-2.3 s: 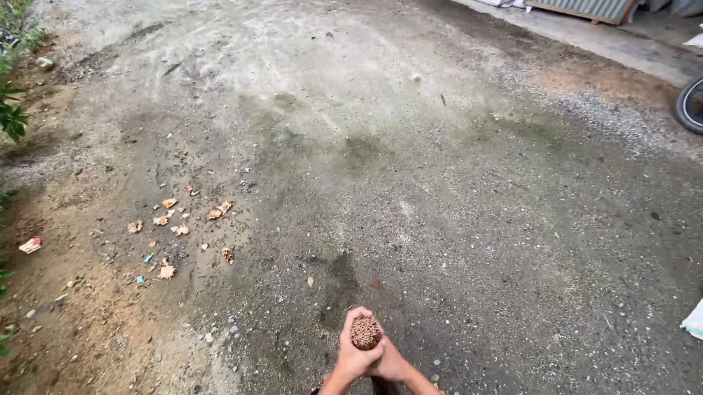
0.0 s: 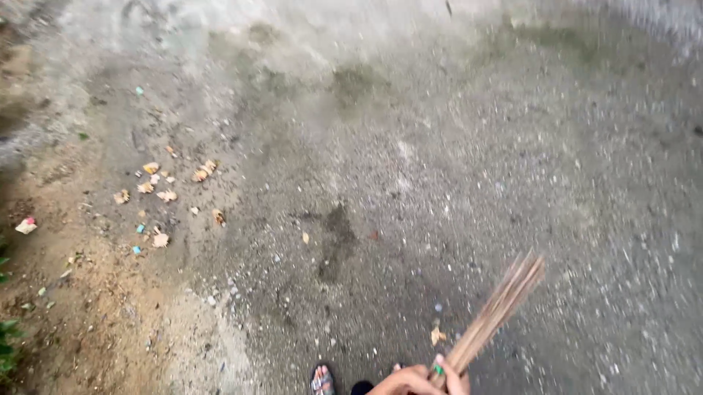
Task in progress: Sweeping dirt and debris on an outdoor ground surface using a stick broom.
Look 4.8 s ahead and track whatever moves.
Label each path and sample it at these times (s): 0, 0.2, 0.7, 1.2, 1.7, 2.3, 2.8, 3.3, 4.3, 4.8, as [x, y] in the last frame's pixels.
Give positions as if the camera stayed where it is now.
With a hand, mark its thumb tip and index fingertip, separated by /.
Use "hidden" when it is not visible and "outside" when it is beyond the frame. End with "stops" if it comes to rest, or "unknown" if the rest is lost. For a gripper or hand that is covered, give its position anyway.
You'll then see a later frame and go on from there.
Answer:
stick broom with green band: [483, 326] [509, 329] [545, 345] outside [364, 282] [369, 305] outside [331, 298] outside outside
left hand: [452, 394]/[444, 379] outside outside outside outside outside outside outside outside outside

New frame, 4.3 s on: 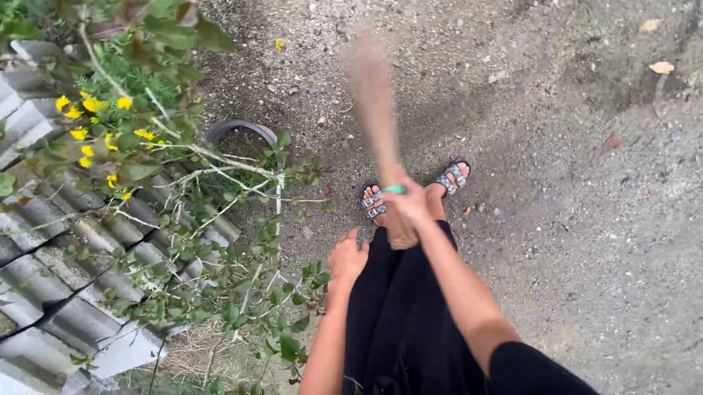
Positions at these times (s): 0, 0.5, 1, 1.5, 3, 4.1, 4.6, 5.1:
stick broom with green band: [382, 140] [493, 83] [333, 50] [367, 18] [614, 235] [534, 217] [627, 208] outside
left hand: [364, 242]/[357, 227] [365, 226]/[360, 210] [365, 207]/[362, 190] [418, 162]/[414, 147] [563, 127]/[568, 122] [643, 70]/[646, 67] outside outside
right hand: [385, 195]/[393, 182] [437, 148]/[455, 128] [338, 94]/[346, 73] [384, 73]/[392, 50] [573, 228]/[564, 235] [528, 206]/[511, 213] [607, 199]/[594, 209] outside

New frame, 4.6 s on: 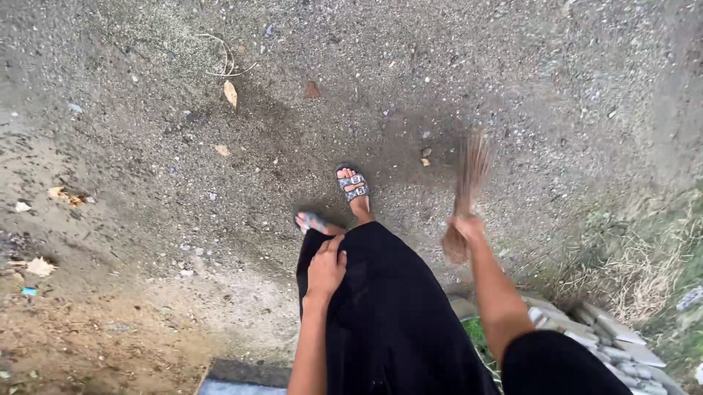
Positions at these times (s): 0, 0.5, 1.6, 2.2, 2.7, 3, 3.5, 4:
stick broom with green band: [466, 192] [261, 112] outside outside outside outside outside [127, 37]
left hand: [343, 253]/[340, 236] [348, 238]/[343, 221] [373, 170]/[360, 160] [392, 117]/[376, 113] [396, 110]/[386, 105] [380, 77]/[372, 75] [363, 132]/[354, 130] [271, 139]/[264, 134]
right hand: [445, 220]/[453, 221] [331, 172]/[328, 159] [407, 26]/[416, 23] outside outside outside outside [190, 53]/[184, 40]

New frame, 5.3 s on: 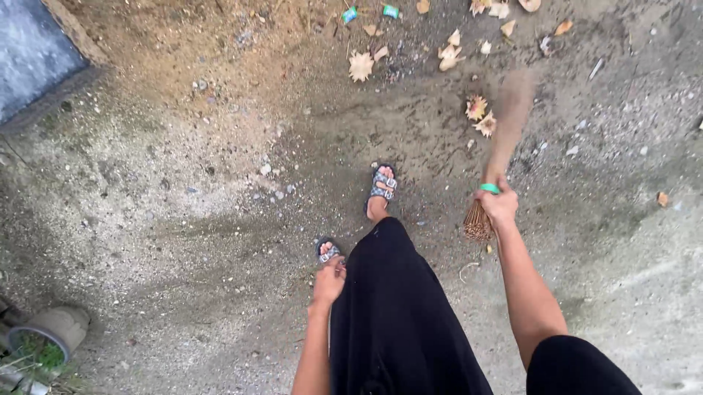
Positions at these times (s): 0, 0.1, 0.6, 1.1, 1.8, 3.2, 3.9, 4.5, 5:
stick broom with green band: [500, 154] [513, 132] [376, 95] [294, 91] [321, 15] outside outside outside outside
left hand: [342, 269]/[342, 254] [348, 263]/[348, 249] [320, 232]/[319, 219] [255, 196]/[257, 183] [230, 182]/[232, 171] outside outside outside outside
right hand: [471, 192]/[491, 175] [467, 186]/[488, 172] [395, 149]/[397, 139] [302, 149]/[311, 134] [315, 75]/[330, 67] outside outside outside outside

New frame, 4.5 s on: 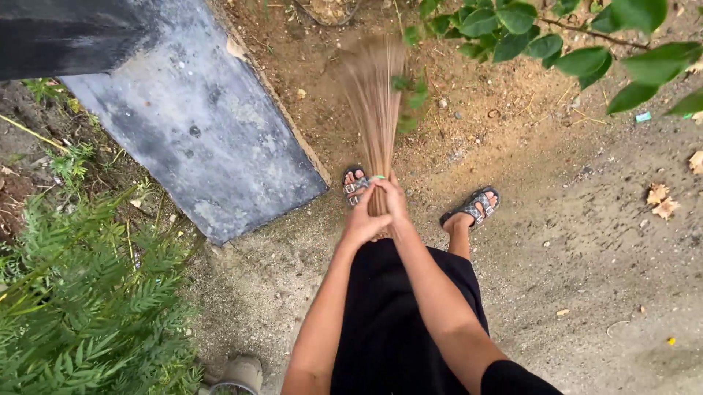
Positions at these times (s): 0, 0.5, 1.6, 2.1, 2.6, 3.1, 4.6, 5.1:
stick broom with green band: [378, 134] [352, 135] [513, 196] [626, 216] [617, 185] [578, 172] outside outside
left hand: [386, 218]/[369, 180] [362, 215]/[341, 186] [504, 296]/[482, 250] [651, 296]/[625, 263] [665, 268]/[643, 254] [628, 254]/[578, 210] outside/[695, 68] outside
right hand: [373, 180]/[383, 162] [346, 178]/[352, 164] [476, 248]/[483, 235] [597, 249]/[596, 238] [604, 228]/[598, 220] [566, 204]/[571, 170] [679, 66]/[673, 43] outside

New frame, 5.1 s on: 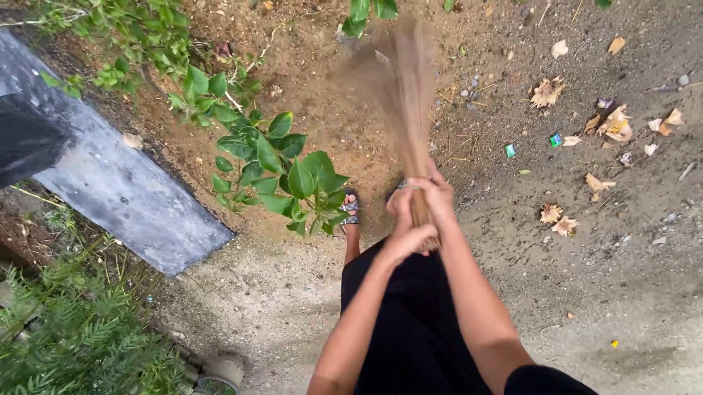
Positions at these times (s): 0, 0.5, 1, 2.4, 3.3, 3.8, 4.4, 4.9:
stick broom with green band: [412, 132] [399, 110] [385, 161] [400, 156] [389, 207] [463, 236] [634, 220] [656, 164]
left hand: [432, 229]/[402, 185] [431, 197]/[407, 157] [423, 236]/[388, 202] [392, 256]/[377, 212] [442, 283]/[409, 243] [433, 299]/[419, 264] [464, 277]/[448, 244] [437, 260]/[427, 232]
right hand: [407, 181]/[422, 158] [401, 153]/[411, 136] [390, 197]/[399, 175] [383, 199]/[393, 183] [410, 240]/[415, 216] [453, 282]/[473, 243] [599, 271]/[610, 250] [648, 209]/[655, 185]

